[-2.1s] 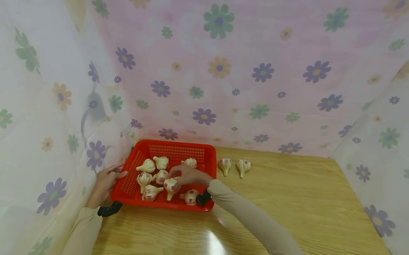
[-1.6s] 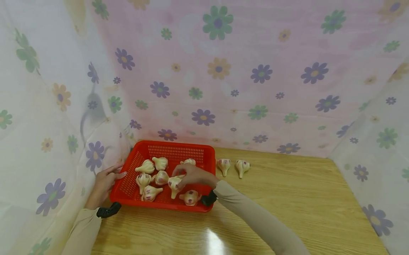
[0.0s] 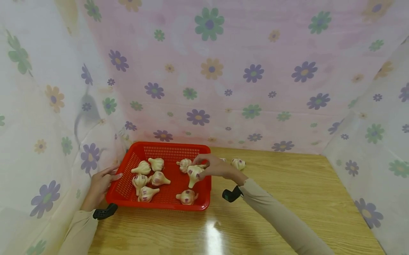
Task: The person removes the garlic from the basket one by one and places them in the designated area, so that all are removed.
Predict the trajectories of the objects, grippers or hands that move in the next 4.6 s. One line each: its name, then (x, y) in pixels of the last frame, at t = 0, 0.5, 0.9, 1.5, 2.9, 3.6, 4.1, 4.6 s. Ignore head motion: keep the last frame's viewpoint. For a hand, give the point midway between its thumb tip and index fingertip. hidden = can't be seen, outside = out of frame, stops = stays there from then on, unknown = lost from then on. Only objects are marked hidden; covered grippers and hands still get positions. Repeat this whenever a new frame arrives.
white garlic bulb with purple marks: (195, 174) (202, 170) (210, 167) (222, 165) (244, 163) (251, 165) stops
right hand: (199, 173) (206, 170) (215, 167) (227, 164) (249, 161) (256, 163) stops

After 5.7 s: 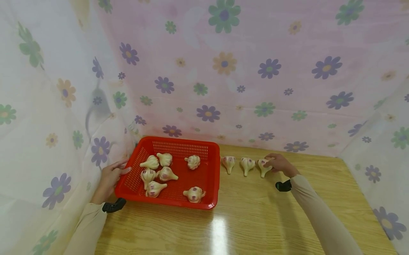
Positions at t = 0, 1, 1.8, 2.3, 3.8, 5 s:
right hand: (269, 162) (270, 161) (265, 153) (247, 151) (201, 163) (173, 172)

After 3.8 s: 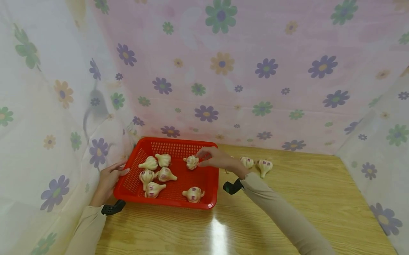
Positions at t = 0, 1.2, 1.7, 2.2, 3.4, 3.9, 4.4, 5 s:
white garlic bulb with purple marks: (166, 175) (166, 175) (164, 176) (164, 179) (176, 174) (183, 170) (192, 167) (205, 164)
right hand: (200, 163) (172, 172) (165, 176) (168, 179) (176, 174) (184, 171) (194, 167) (207, 164)

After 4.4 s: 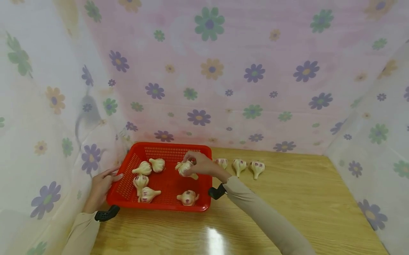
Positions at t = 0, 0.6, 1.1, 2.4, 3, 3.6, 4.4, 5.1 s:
white garlic bulb with purple marks: (186, 169) (198, 166) (208, 163) (239, 157) (251, 158) (261, 159) (273, 162) (274, 169)
right hand: (187, 170) (200, 166) (210, 164) (242, 157) (253, 158) (264, 159) (276, 159) (277, 165)

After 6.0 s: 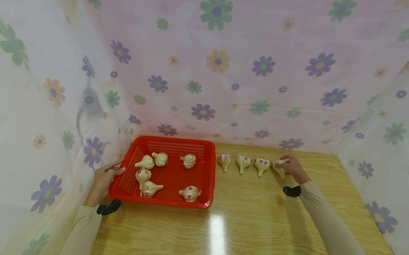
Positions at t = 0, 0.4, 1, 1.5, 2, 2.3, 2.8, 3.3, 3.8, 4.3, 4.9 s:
right hand: (281, 162) (283, 162) (278, 154) (251, 152) (230, 153) (218, 154) (203, 157) (189, 161) (176, 169) (160, 180) (147, 190)

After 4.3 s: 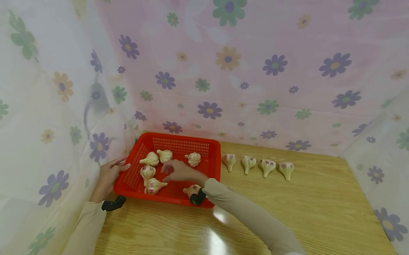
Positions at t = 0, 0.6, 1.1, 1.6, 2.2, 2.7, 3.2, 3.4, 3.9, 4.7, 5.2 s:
white garlic bulb with purple marks: (154, 186) (152, 187) (153, 187) (154, 188) (156, 190) (162, 192) (165, 192) (166, 192) (169, 191) (174, 184) (187, 177)
right hand: (165, 178) (152, 187) (155, 192) (156, 191) (160, 191) (165, 190) (167, 189) (168, 190) (167, 190) (175, 184) (187, 177)

